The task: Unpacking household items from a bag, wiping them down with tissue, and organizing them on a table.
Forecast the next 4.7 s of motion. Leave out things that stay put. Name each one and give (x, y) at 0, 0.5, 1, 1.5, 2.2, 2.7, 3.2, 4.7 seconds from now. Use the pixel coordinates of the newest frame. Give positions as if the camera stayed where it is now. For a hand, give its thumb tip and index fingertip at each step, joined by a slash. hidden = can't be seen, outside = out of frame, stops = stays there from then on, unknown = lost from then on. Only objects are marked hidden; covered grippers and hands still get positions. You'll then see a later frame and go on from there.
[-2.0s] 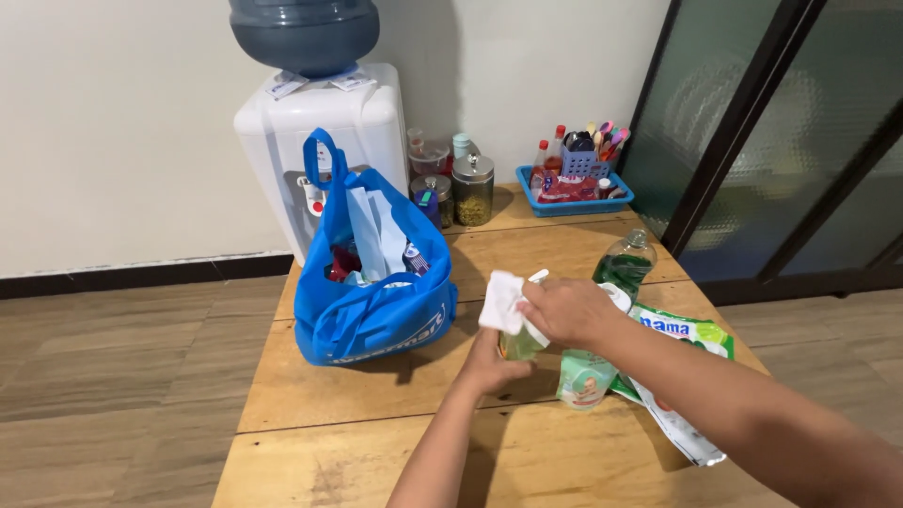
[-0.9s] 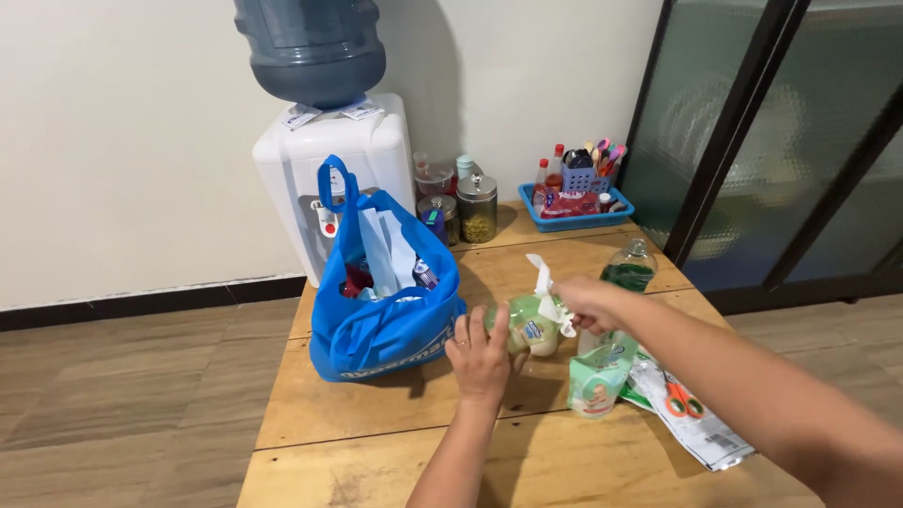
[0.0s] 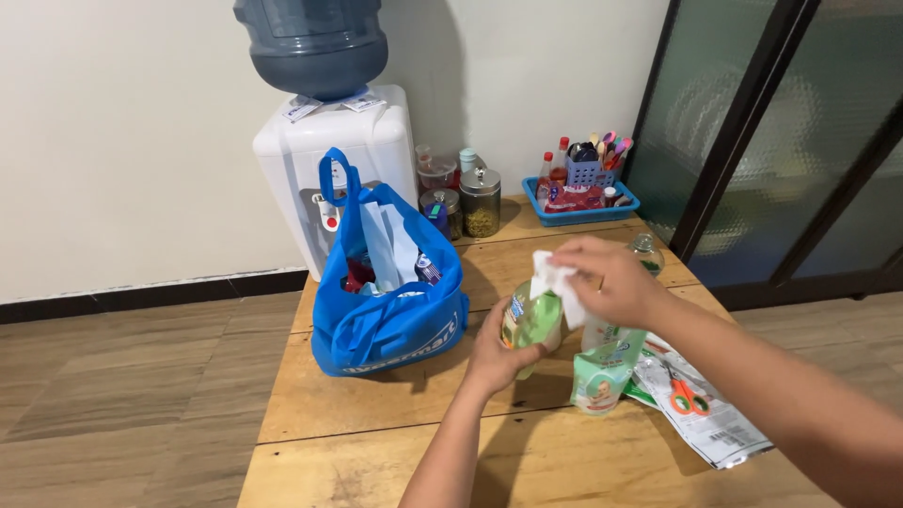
light green plastic bottle: (531, 322) (536, 344) (544, 318) (552, 369) (544, 325) (518, 314) (486, 321) (513, 341)
white tissue: (557, 285) (551, 321) (569, 308) (562, 319) (575, 320) (601, 260) (602, 298) (571, 314)
left hand: (543, 350)/(515, 298) (544, 377)/(534, 315) (547, 349)/(524, 297) (553, 369)/(575, 349) (539, 353)/(527, 298) (535, 347)/(505, 287) (485, 344)/(497, 292) (457, 318)/(526, 300)
right hand: (572, 279)/(550, 262) (561, 303)/(563, 297) (592, 330)/(588, 314) (568, 300)/(574, 293) (590, 351)/(603, 339) (620, 233)/(588, 285) (614, 258)/(552, 312) (613, 292)/(564, 276)

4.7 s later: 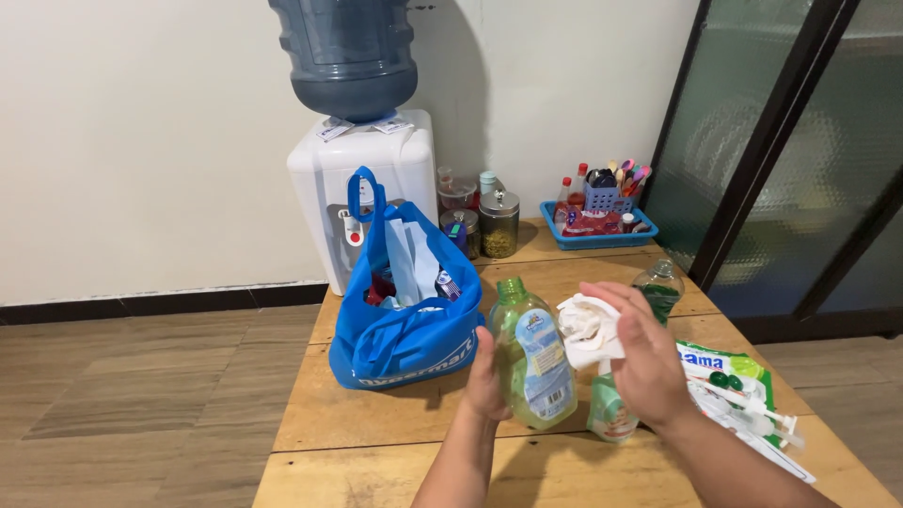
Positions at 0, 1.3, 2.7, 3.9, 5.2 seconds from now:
light green plastic bottle: (531, 356) (660, 320) (753, 330) (711, 296) (711, 284)
white tissue: (590, 330) hidden hidden hidden (689, 422)
white printed refill pouch: (748, 435) (748, 435) (734, 438) (697, 431) (684, 347)
left hand: (477, 330)/(545, 317) (595, 380)/(588, 299) (688, 437)/(683, 441) (648, 430)/(643, 435) (641, 341)/(633, 331)
right hand: (632, 310)/(584, 294) (625, 367)/(647, 313) (713, 362)/(739, 335) (680, 324)/(706, 307) (724, 445)/(734, 450)

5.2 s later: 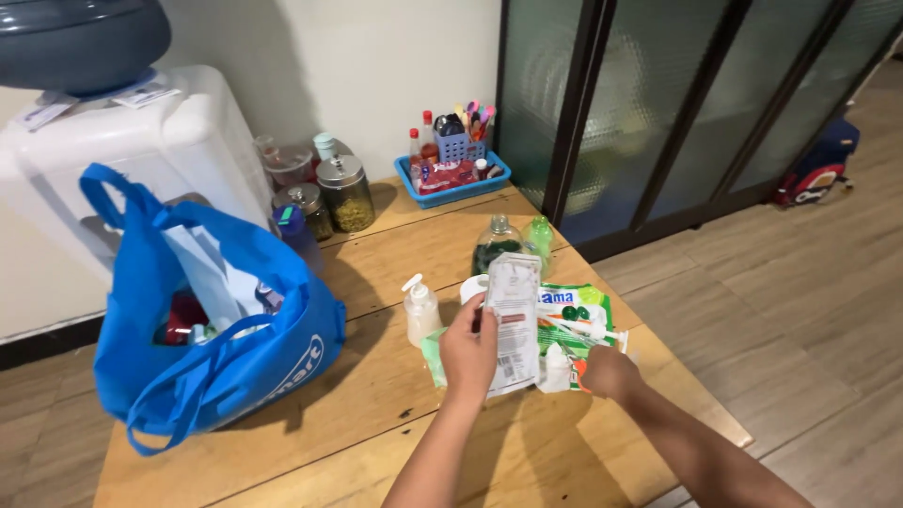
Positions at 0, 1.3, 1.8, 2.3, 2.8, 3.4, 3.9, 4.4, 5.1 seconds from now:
white printed refill pouch: (512, 323) (366, 261) (420, 282) (450, 282) (462, 291) (482, 254) (467, 272) (479, 270) (485, 277)
orange-handled scissors: (577, 371) (432, 351) (457, 330) (478, 313) (497, 307) (510, 301) (523, 296) (532, 303) (546, 290)
left hand: (490, 309)/(483, 299) (413, 283)/(402, 263) (441, 300)/(437, 272) (453, 304)/(462, 284) (477, 315)/(479, 293) (472, 297)/(475, 260) (488, 305)/(501, 280) (491, 309)/(507, 283) (502, 319)/(524, 303)
right hand: (588, 372)/(597, 372) (453, 347)/(453, 335) (462, 315)/(470, 325) (477, 292)/(488, 297) (495, 298)/(499, 289) (504, 307)/(507, 292) (516, 296)/(514, 294) (524, 304)/(525, 306) (541, 287)/(535, 295)

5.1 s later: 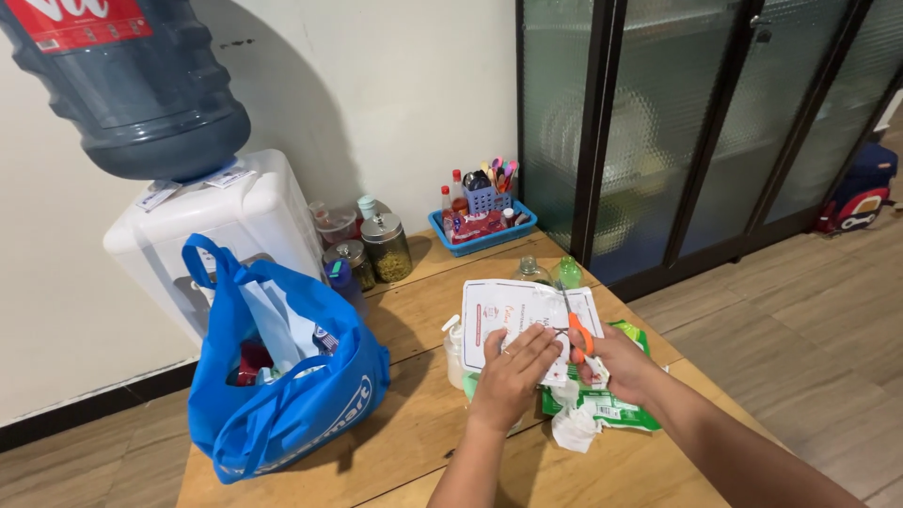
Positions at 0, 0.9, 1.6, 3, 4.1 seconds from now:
white printed refill pouch: (519, 322) (438, 326) (489, 349) (561, 338) (535, 336)
orange-handled scissors: (577, 332) (593, 361) (613, 403) (617, 417) (617, 417)
left hand: (538, 361)/(557, 345) (419, 327)/(428, 321) (456, 336)/(463, 335) (569, 356)/(510, 317) (569, 372)/(550, 329)
right hand: (573, 329)/(569, 338) (592, 387)/(598, 351) (617, 412)/(625, 393) (574, 338)/(565, 327) (577, 360)/(562, 341)

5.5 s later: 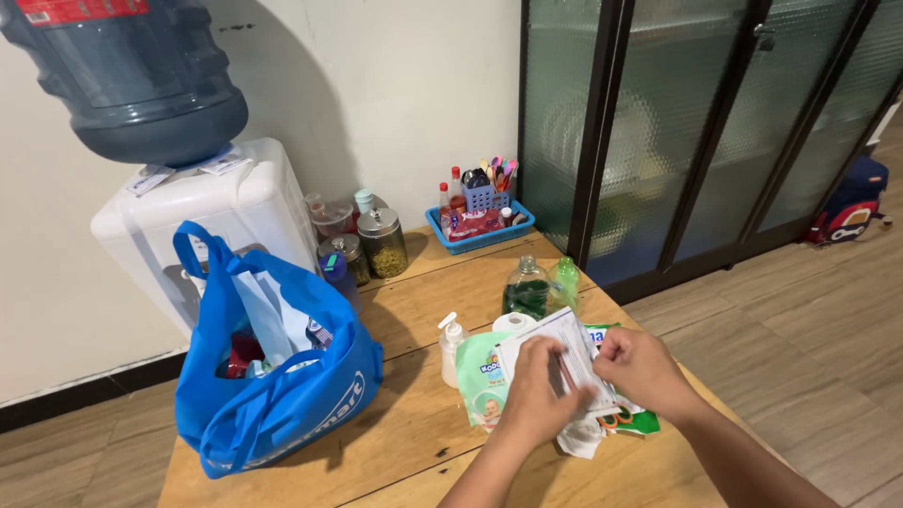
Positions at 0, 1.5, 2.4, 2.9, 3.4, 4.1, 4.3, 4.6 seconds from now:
light green plastic bottle: (563, 285) (563, 285) (563, 285) (563, 285) (563, 285) (563, 285) (573, 259) (574, 253)
white printed refill pouch: (562, 363) (585, 375) (576, 375) (581, 383) (572, 385) (580, 370) stops
left hand: (576, 377)/(559, 360) (610, 400)/(564, 325) (610, 412)/(539, 339) (620, 429)/(551, 352) (604, 407)/(555, 354) (596, 401)/(564, 358) stops
right hand: (600, 364)/(612, 367) (593, 355)/(585, 363) (573, 356)/(561, 362) (581, 374)/(563, 362) (580, 364)/(563, 361) (575, 297)/(613, 268) (558, 292)/(610, 257) (576, 290)/(600, 248)

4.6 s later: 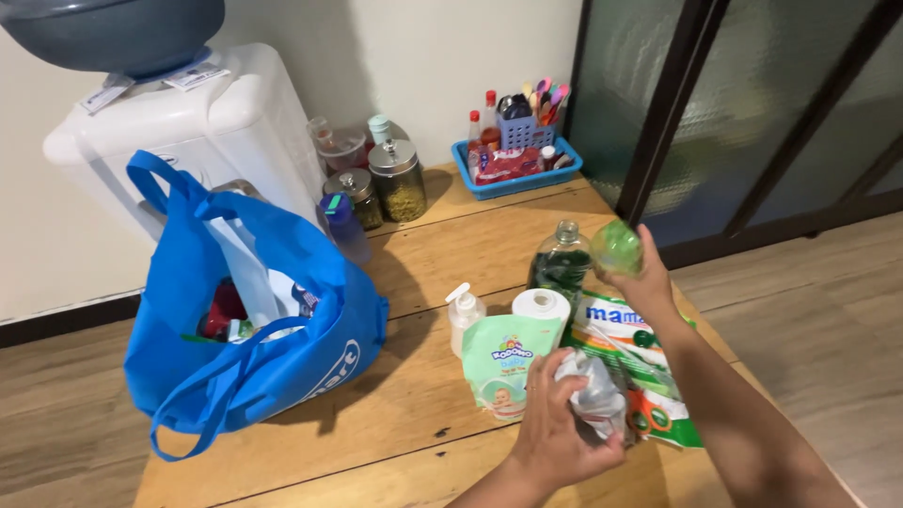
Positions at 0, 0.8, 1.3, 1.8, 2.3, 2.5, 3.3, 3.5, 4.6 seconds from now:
light green plastic bottle: (618, 251) (669, 375) (656, 358) (627, 377) (601, 381) (605, 384) (603, 409) (611, 417) (608, 452)
white printed refill pouch: (594, 395) (608, 423) (606, 428) (598, 432) (591, 426) (593, 435) (582, 486) (582, 486) (598, 485)
left hand: (619, 432)/(584, 381) (621, 433)/(597, 374) (620, 435)/(594, 374) (610, 434)/(579, 378) (606, 429)/(563, 363) (615, 436)/(563, 357) (622, 430)/(583, 352) (623, 440)/(593, 357) (545, 394)/(572, 330)
right hand: (610, 275)/(649, 226) (689, 359)/(667, 324) (675, 342)/(632, 320) (614, 375)/(576, 356) (600, 377)/(562, 353) (602, 379)/(565, 356) (621, 446)/(602, 336) (625, 448)/(626, 310) (610, 424)/(627, 312)

